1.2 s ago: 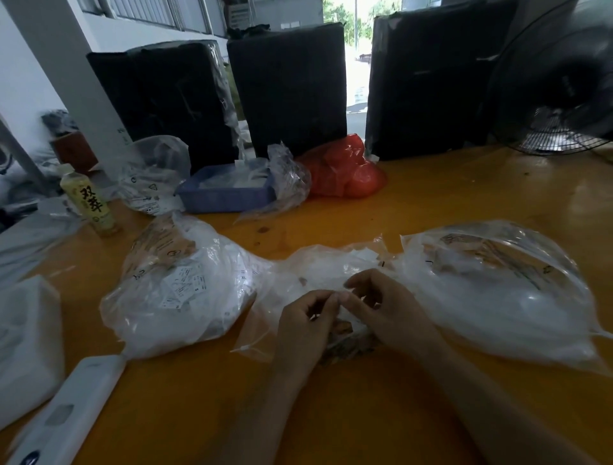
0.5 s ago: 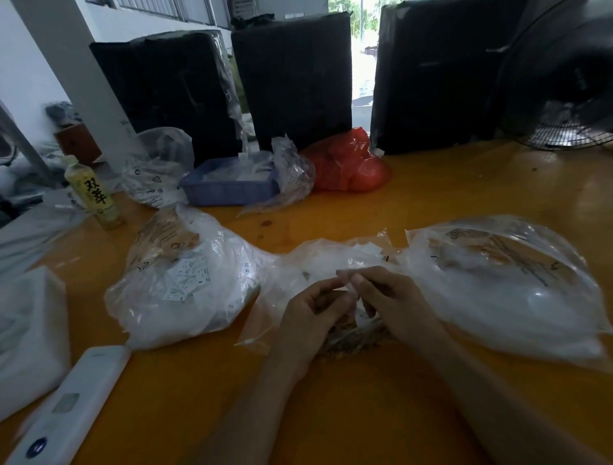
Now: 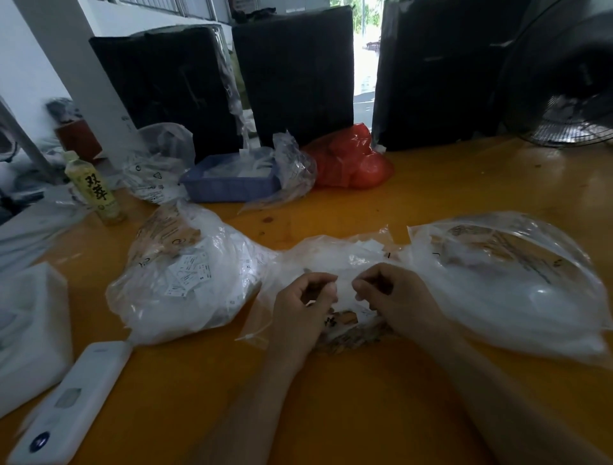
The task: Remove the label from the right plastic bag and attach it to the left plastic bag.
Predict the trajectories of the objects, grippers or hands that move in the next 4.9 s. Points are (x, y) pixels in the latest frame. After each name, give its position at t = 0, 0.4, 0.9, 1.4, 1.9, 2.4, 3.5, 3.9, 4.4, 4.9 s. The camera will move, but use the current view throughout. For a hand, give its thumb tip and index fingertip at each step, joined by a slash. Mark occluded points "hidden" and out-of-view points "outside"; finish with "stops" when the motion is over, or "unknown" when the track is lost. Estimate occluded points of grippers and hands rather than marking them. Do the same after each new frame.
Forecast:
small white printed label: hidden hidden hidden (366, 298) (364, 278) (366, 275) (347, 286) (348, 289) (350, 288) (351, 294)
left hand: (333, 279)/(335, 272) (326, 285)/(325, 280) (327, 283)/(328, 277) (325, 282)/(325, 277) (326, 282)/(325, 276) (334, 288)/(331, 279) (329, 279)/(323, 276) (326, 280)/(324, 276) (335, 287)/(334, 277) (329, 281)/(329, 279)
right hand: (354, 280)/(357, 285) (359, 272)/(360, 280) (358, 293)/(358, 285) (349, 289)/(348, 292) (378, 270)/(373, 254) (368, 274)/(368, 274) (354, 283)/(354, 281) (355, 284)/(357, 284) stops

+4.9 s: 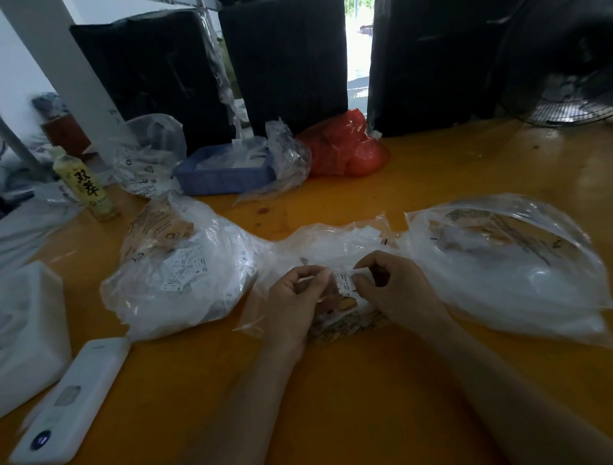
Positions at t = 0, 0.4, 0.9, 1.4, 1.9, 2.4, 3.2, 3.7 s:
small clear plastic bag: (341, 283) (343, 282) (353, 270) (350, 283) (355, 265) (348, 279) (337, 285) (343, 274)
small white printed label: (349, 282) (346, 280) (363, 260) (361, 278) (359, 254) (351, 276) (337, 289) (345, 272)
left hand: (326, 270)/(326, 268) (332, 272)/(329, 268) (338, 273)/(331, 268) (344, 274)/(342, 269) (334, 271)/(336, 268) (338, 275)/(338, 268) (333, 271)/(331, 265) (330, 272)/(327, 261)
right hand: (353, 274)/(353, 275) (350, 271)/(351, 274) (368, 257)/(373, 251) (348, 278)/(347, 278) (368, 253)/(370, 241) (359, 269)/(355, 263) (341, 279)/(339, 275) (359, 263)/(363, 256)

